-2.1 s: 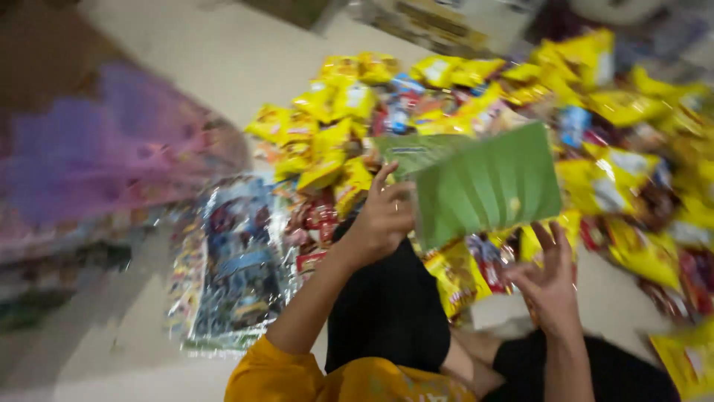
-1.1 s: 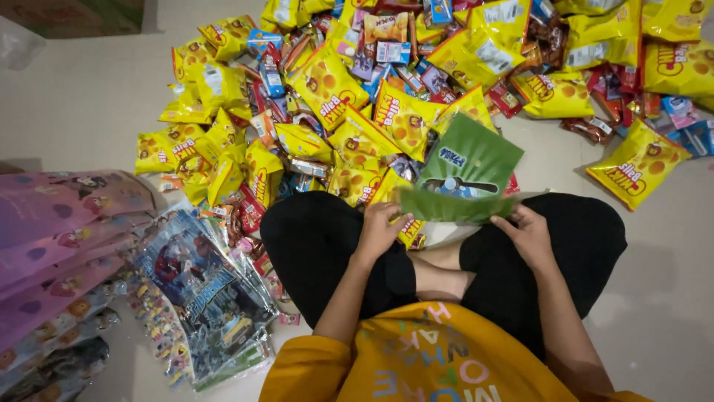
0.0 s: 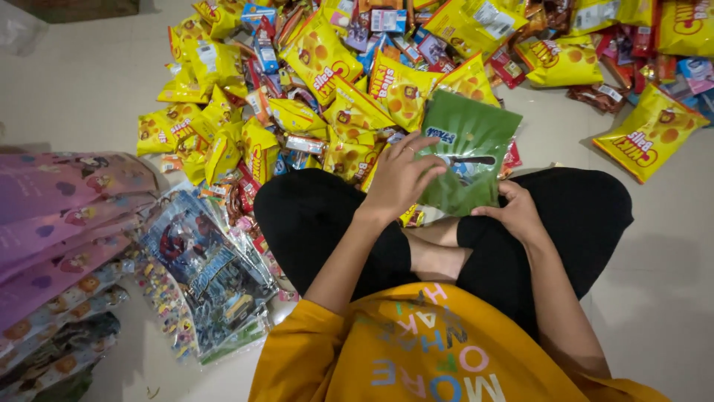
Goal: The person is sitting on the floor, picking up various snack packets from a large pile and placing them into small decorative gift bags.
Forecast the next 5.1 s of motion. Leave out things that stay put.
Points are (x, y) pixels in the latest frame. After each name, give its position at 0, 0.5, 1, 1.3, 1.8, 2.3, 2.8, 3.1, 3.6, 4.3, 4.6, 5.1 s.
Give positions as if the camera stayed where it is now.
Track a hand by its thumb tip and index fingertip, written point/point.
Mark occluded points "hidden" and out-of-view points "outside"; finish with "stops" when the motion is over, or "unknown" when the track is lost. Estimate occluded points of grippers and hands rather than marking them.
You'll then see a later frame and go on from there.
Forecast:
green Doraemon gift bag: (466, 154) (467, 158) (467, 152) (463, 152) (462, 159) (461, 158) (448, 176) (446, 175) (453, 176) (467, 144) (464, 144) (479, 145)
pink and blue milk carton: (696, 74) (696, 74) (696, 74) (696, 74) (696, 74) (696, 74) (696, 74) (701, 72) (697, 88) (440, 179) (450, 192) (446, 192)
left hand: (444, 172)/(440, 171) (421, 196)/(430, 191) (421, 196)/(444, 180) (420, 214)/(439, 186) (416, 219)/(431, 188) (399, 207)/(419, 179) (391, 217)/(407, 190) (391, 214)/(405, 192) (387, 217)/(410, 192) (422, 188)/(437, 166) (412, 195)/(435, 173) (420, 196)/(431, 165)
right hand: (470, 215)/(477, 197) (475, 214)/(482, 184) (454, 220)/(454, 213) (490, 215)/(474, 184) (514, 131)/(518, 113) (586, 119)/(599, 91) (587, 78)/(633, 43) (649, 50)/(677, 38) (683, 75)/outside (446, 201)/(455, 164) (459, 206)/(456, 177) (495, 186)/(472, 166)

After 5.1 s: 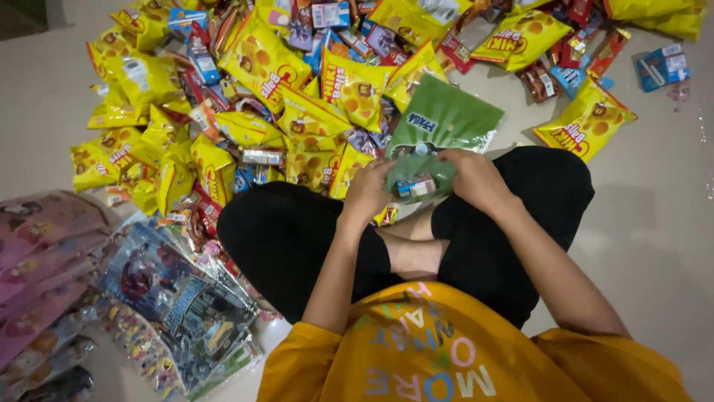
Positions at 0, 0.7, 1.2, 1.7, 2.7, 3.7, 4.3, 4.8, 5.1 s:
green Doraemon gift bag: (441, 136) (440, 137) (441, 133) (435, 138) (433, 133) (442, 121) (447, 115) (439, 117) (433, 125)
brown snack packet: (538, 82) (532, 84) (525, 105) (504, 126) (423, 177) (423, 173) (429, 168) (421, 167) (416, 173)
long orange wafer packet: (608, 54) (608, 54) (608, 54) (608, 54) (608, 54) (608, 54) (598, 56) (589, 57) (422, 175)
left hand: (390, 195)/(397, 162) (395, 190)/(401, 164) (399, 186)/(405, 165) (395, 190)/(398, 170) (393, 190)/(399, 168) (397, 180)/(401, 158) (400, 176)/(406, 152) (403, 199)/(401, 158) (401, 204)/(397, 163)
right hand: (462, 176)/(437, 158) (518, 113)/(534, 82) (519, 119)/(538, 102) (500, 132)/(513, 127) (441, 187)/(433, 177) (559, 69)/(577, 43) unknown

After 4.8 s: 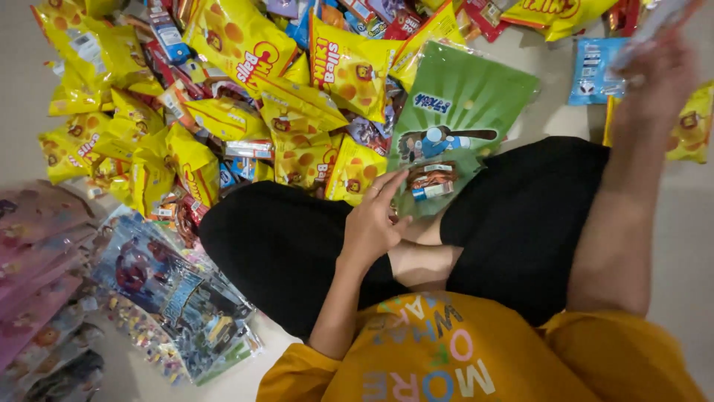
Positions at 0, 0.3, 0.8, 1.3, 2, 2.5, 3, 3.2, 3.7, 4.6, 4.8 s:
green Doraemon gift bag: (457, 125) (449, 135) (446, 136) (429, 137) (426, 131) (422, 162) (441, 136) (443, 130) (449, 143) stops
brown snack packet: (432, 176) (422, 188) (417, 195) (414, 194) (405, 186) (414, 195) (413, 194) (414, 191) (419, 191) (423, 197) (424, 193)
long orange wafer packet: (658, 28) (432, 194) (434, 206) (421, 212) (418, 199) (422, 210) (419, 213) (422, 213) (431, 213) stops
red snack packet: (483, 17) (483, 17) (483, 17) (483, 17) (478, 20) (476, 137) (429, 200) (433, 193) (435, 202) stops
yellow Chiki Balls bag: (675, 123) (675, 123) (675, 123) (675, 123) (675, 123) (675, 123) (675, 123) (675, 123) (650, 132) (608, 149) (595, 155)
left hand: (409, 223)/(409, 174) (406, 227)/(403, 178) (400, 227)/(398, 179) (401, 219)/(398, 177) (398, 207)/(399, 166) (404, 213)/(400, 171) stops
right hand: (644, 48)/(664, 37) (439, 198)/(445, 180) (466, 198)/(454, 183) (455, 167)/(450, 159) (495, 37)/(492, 20) (462, 158)/(460, 141) (434, 192)/(436, 183) (441, 196)/(446, 185) (650, 139)/(659, 100) unknown

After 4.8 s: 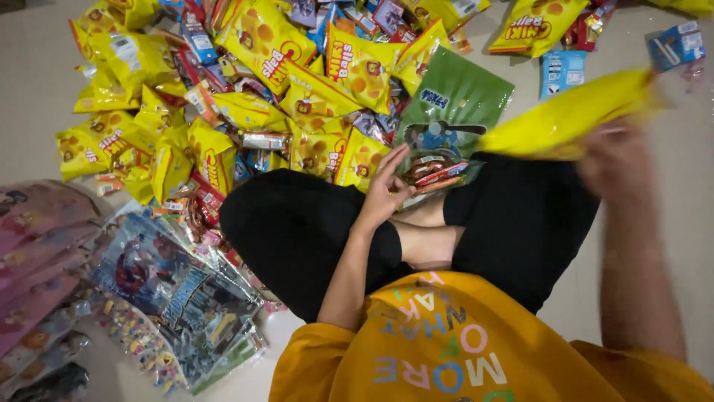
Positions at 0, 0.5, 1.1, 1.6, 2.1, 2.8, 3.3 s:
green Doraemon gift bag: (450, 123) (452, 113) (451, 114) (475, 157) (480, 103) (328, 97) (330, 115)
yellow Chiki Balls bag: (569, 114) (459, 157) (450, 168) (485, 132) (459, 138) (323, 101) (334, 112)
left hand: (413, 188)/(407, 147) (414, 185)/(408, 145) (405, 184)/(408, 142) (411, 163)/(423, 86) (416, 120)/(413, 36) (271, 132)/(236, 28) (266, 147)/(220, 62)
right hand: (585, 138)/(593, 106) (467, 164)/(470, 143) (469, 180)/(458, 161) (551, 138)/(523, 64) (582, 78)/(567, 68) (498, 104)/(491, 93) (451, 97)/(443, 83)

